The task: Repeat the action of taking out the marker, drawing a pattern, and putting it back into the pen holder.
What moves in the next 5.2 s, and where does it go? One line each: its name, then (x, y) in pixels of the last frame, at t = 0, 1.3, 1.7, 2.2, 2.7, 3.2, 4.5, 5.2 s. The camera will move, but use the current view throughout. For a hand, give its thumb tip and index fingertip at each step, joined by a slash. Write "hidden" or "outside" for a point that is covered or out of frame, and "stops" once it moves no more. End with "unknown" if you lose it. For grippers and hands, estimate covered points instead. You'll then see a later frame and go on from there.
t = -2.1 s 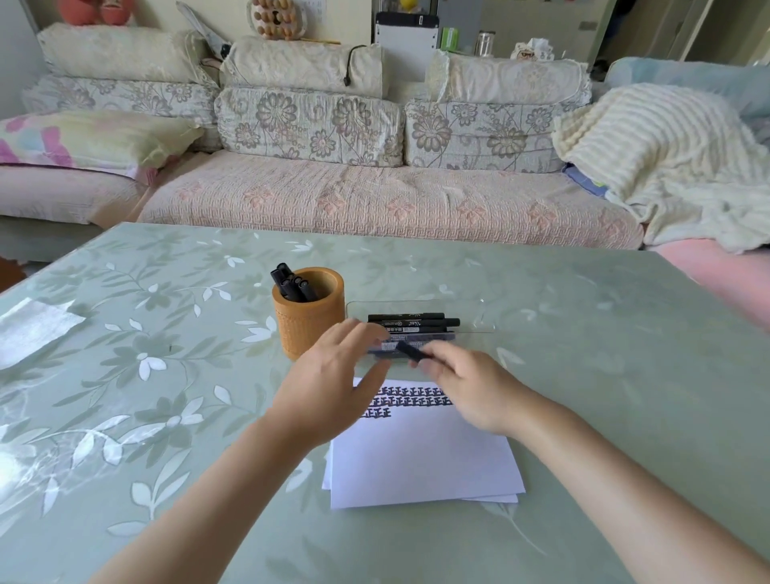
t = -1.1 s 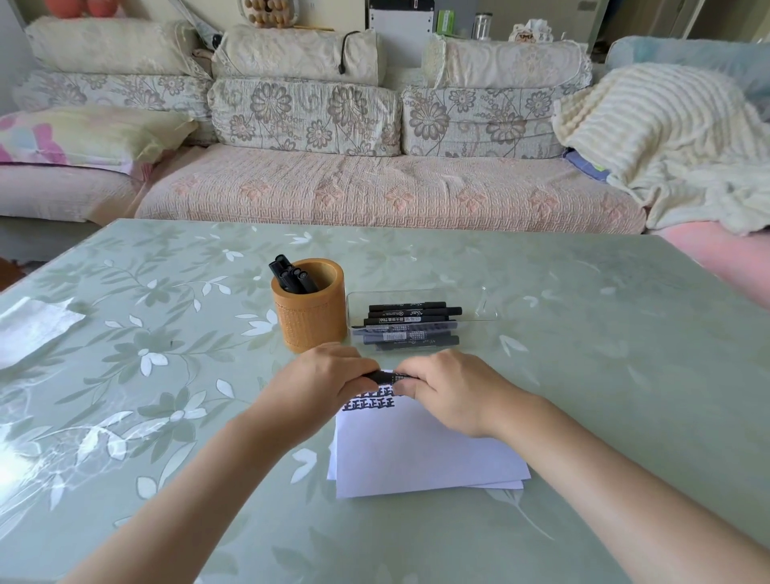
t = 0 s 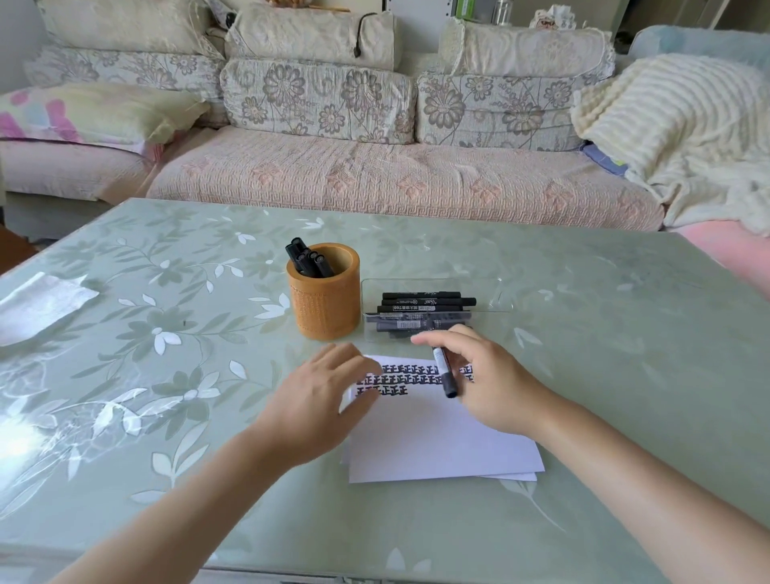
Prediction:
black marker: (444, 371) (453, 386) (456, 387) (456, 389) (467, 376) (440, 361) (403, 369) (381, 357)
black marker cap: hidden (326, 363) (326, 363) (326, 363) (326, 363) (328, 361) (366, 368) (360, 347)
left hand: (376, 388)/(380, 375) (401, 443)/(402, 412) (401, 442)/(400, 411) (401, 442)/(400, 411) (402, 443)/(403, 410) (330, 365)/(330, 347) (369, 369)/(377, 367) (366, 348)/(377, 344)
right hand: (450, 375)/(414, 347) (422, 386)/(441, 389) (425, 390)/(442, 392) (420, 391)/(438, 394) (432, 376)/(448, 380) (444, 353)/(408, 325) (407, 379)/(401, 364) (390, 364)/(384, 364)

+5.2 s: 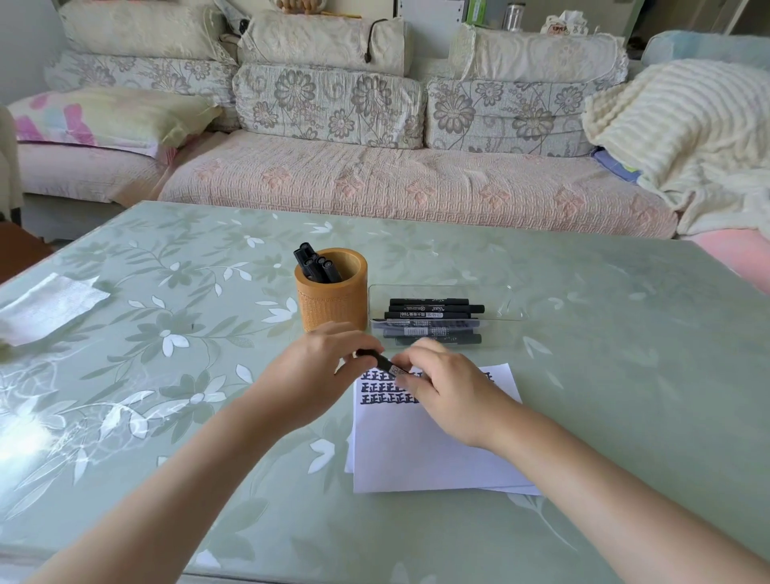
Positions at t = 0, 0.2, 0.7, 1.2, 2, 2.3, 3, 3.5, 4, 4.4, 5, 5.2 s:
black marker: (387, 365) (404, 336) (360, 215) (349, 259) stops
black marker: hidden hidden hidden hidden hidden hidden (427, 346) (416, 362) (418, 372) (413, 372) (421, 372) (436, 354)
black marker cap: (367, 354) (391, 321) (370, 182) hidden hidden hidden hidden hidden hidden hidden hidden hidden
black marker cap: hidden hidden hidden hidden hidden hidden (384, 357) (378, 363) (398, 370) (391, 369) (359, 348) (329, 360)
left hand: (373, 355)/(383, 351) (349, 326)/(351, 318) (322, 301)/(280, 265) (340, 303)/(300, 272) (327, 341)/(313, 328) (344, 373)/(342, 349) (357, 348)/(360, 322) (386, 364)/(398, 359) (397, 370)/(406, 374) (394, 366)/(396, 373) (359, 346)/(366, 348) (332, 359)/(342, 357)
right hand: (396, 372)/(390, 372) (415, 357)/(403, 347) (359, 216)/(361, 206) (344, 262)/(361, 271) (379, 313)/(375, 315) (374, 324)/(375, 321) (465, 348)/(460, 342) (448, 372)/(436, 360) (423, 370)/(417, 363) (420, 370)/(421, 377) (427, 370)/(431, 386) (445, 353)/(429, 349)

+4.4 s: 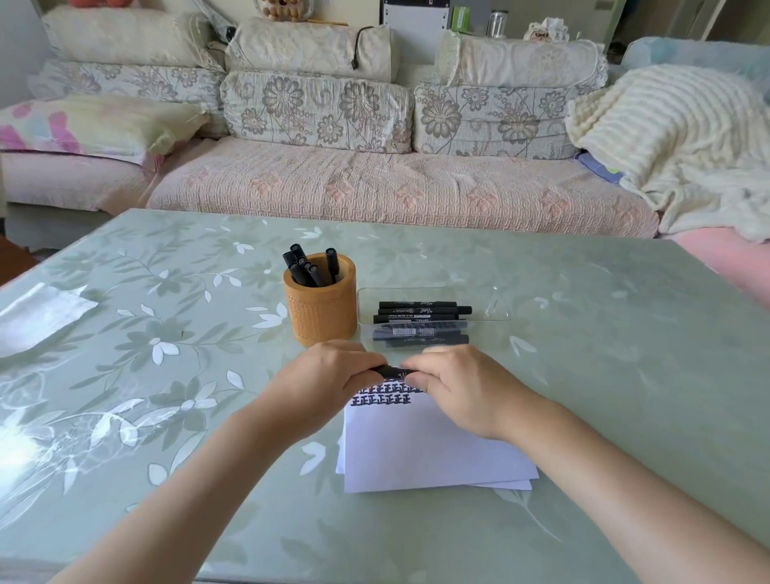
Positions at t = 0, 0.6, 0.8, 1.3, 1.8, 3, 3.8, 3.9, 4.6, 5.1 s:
black marker: (401, 373) (410, 372) (424, 355) (442, 369) (461, 387) (462, 394) (472, 380) (465, 374) (428, 383) (411, 368)
black marker cap: (379, 371) (347, 350) (319, 364) (321, 372) (320, 375) (320, 375) (320, 375) (320, 375) (337, 359) (352, 364)
left hand: (382, 367)/(384, 375) (348, 349)/(355, 351) (322, 363)/(332, 360) (336, 367)/(339, 357) (401, 456)/(401, 432) (401, 449)/(403, 421) (399, 443)/(403, 417) (385, 418)/(392, 403) (334, 364)/(338, 354) (352, 371)/(356, 363)
right hand: (408, 371)/(409, 378) (415, 370)/(419, 386) (432, 354)/(416, 351) (464, 363)/(421, 338) (424, 391)/(433, 387) (428, 397)/(448, 400) (432, 382)/(451, 386) (430, 377)/(437, 375) (414, 362)/(416, 359) (409, 370)/(406, 364)

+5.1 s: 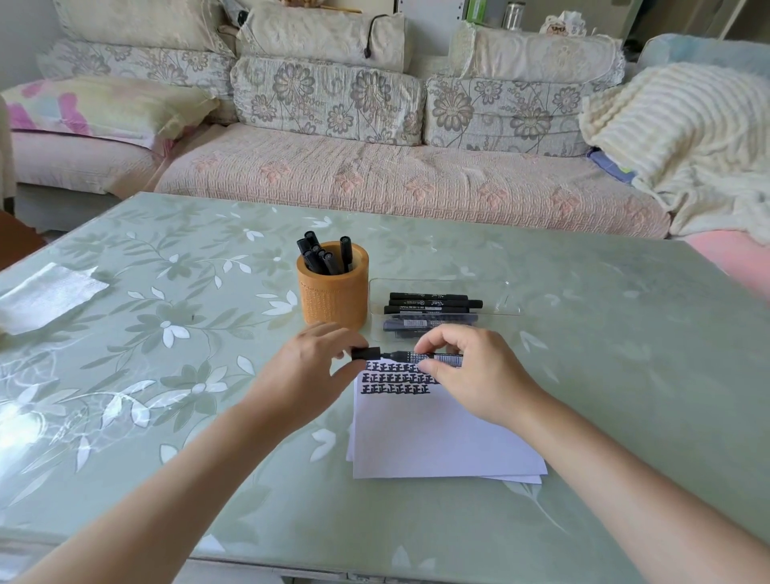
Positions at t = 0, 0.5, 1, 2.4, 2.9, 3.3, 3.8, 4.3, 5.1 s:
black marker: (423, 359) (413, 363) (416, 338) (340, 245) stops
black marker: hidden hidden hidden hidden (415, 312) (435, 292) (434, 351) (432, 362) (422, 353)
black marker cap: (366, 353) (381, 361) (394, 335) hidden hidden hidden hidden hidden hidden
black marker cap: hidden hidden hidden hidden hidden hidden (392, 351) (409, 361) (391, 351)
left hand: (365, 360)/(368, 352) (378, 359)/(381, 364) (383, 326)/(381, 320) (322, 294)/(306, 277) (385, 409)/(375, 347) (384, 368)/(377, 321) (393, 353)/(400, 346) (422, 367)/(421, 361) (384, 347)/(385, 367)
right hand: (422, 361)/(420, 355) (406, 372)/(403, 358) (413, 343)/(400, 333) (402, 292)/(398, 299) (426, 314)/(423, 309) (443, 302)/(437, 289) (438, 362)/(436, 347) (439, 365)/(431, 366) (434, 360)/(427, 351)

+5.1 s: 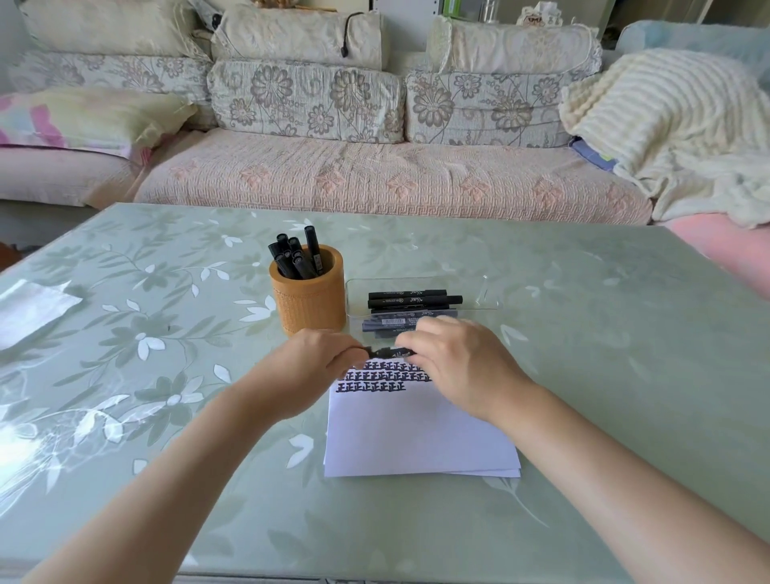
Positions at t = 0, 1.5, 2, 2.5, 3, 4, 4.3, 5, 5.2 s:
black marker: (397, 353) (454, 380) (453, 383) (455, 383) (460, 380) (427, 334) (410, 345) (392, 360) (389, 363)
black marker cap: (363, 353) (313, 350) (313, 350) (313, 350) (313, 350) (325, 344) (348, 340) (356, 358) (361, 362)
left hand: (358, 349)/(360, 368) (372, 428)/(379, 411) (373, 428)/(380, 411) (372, 427)/(379, 411) (372, 427)/(379, 409) (324, 345)/(330, 334) (342, 339)/(352, 333) (361, 358)/(371, 355) (361, 358)/(363, 363)
right hand: (409, 359)/(402, 350) (425, 381)/(444, 384) (426, 383)/(447, 386) (424, 384)/(445, 386) (428, 382)/(449, 382) (426, 341)/(418, 340) (416, 350)/(405, 338) (400, 369)/(393, 355) (389, 368)/(386, 356)

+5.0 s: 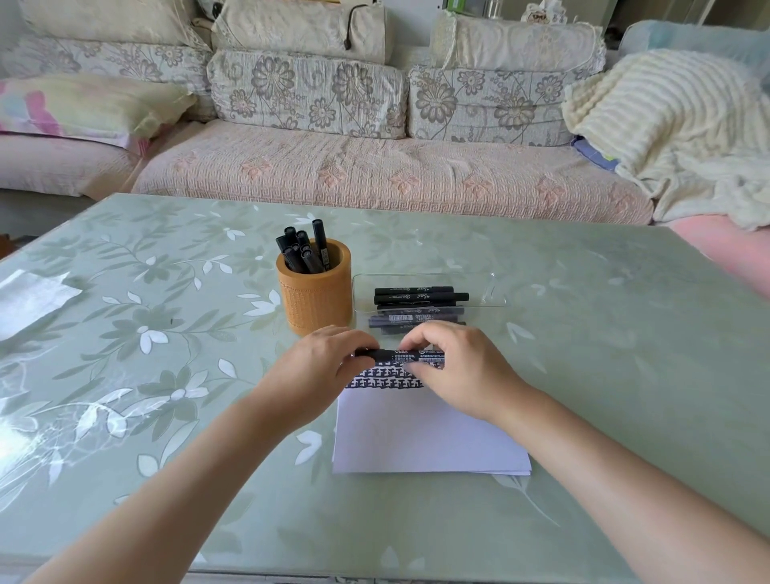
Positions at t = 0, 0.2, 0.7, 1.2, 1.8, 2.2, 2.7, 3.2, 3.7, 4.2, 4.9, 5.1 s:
black marker: (403, 356) (400, 359) (391, 333) (368, 246) (320, 248) stops
black marker: hidden hidden hidden hidden hidden (399, 290) (404, 293) (395, 281) (434, 328) (431, 315) (424, 350) (415, 352)
black marker cap: (367, 354) (373, 358) (365, 327) (355, 207) hidden hidden hidden hidden hidden hidden hidden hidden
left hand: (371, 354)/(381, 351) (371, 354)/(372, 359) (368, 322)/(371, 316) (307, 262)/(286, 215) (302, 257)/(287, 223) (311, 268)/(286, 221) (363, 361)/(356, 319) (362, 406)/(348, 339) (398, 360)/(397, 316) (396, 336)/(398, 344) (406, 350)/(402, 364) (396, 352)/(400, 355)
right hand: (409, 365)/(402, 351) (398, 364)/(395, 352) (406, 339)/(390, 323) (368, 236)/(360, 235) (323, 248)/(345, 264) (367, 253)/(357, 245) (429, 300)/(419, 291) (415, 286)/(416, 278) (435, 340)/(434, 325) (439, 323)/(423, 320) (437, 355)/(435, 350) (424, 356)/(431, 360)

